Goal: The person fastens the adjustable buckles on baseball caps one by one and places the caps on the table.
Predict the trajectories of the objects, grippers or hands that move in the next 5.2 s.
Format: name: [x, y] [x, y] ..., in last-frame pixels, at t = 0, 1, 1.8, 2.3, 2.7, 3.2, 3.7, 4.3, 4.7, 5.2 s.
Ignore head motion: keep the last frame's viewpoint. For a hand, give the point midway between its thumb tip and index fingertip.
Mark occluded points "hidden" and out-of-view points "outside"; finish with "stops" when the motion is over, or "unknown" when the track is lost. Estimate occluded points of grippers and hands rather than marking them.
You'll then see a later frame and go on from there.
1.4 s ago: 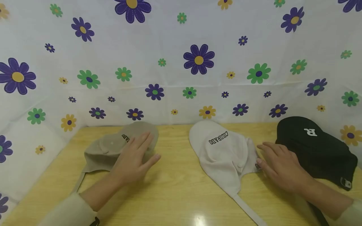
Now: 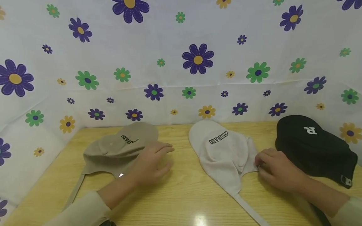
white Colorado baseball cap: [225, 152] [225, 151] [219, 152] [211, 151] [209, 152] [209, 152] [209, 152] [208, 152] [206, 151] [204, 150]
left hand: [167, 153] [197, 176] [200, 178] [193, 180] [192, 190] [187, 200] [188, 206] [185, 203] [184, 189] [187, 183]
right hand: [247, 164] [247, 165] [236, 167] [221, 175] [218, 177] [219, 176] [220, 177] [221, 176] [214, 177] [209, 175]

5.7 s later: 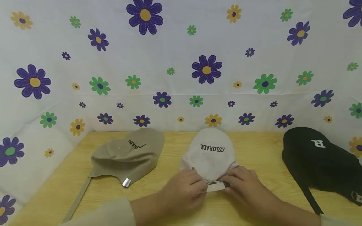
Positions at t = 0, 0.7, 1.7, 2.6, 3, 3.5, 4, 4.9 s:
left hand: [197, 184] [197, 185] [195, 189] [195, 190] [197, 191] [200, 191] [202, 191] [203, 191]
right hand: [214, 180] [214, 181] [214, 183] [213, 184] [213, 185] [212, 185] stops

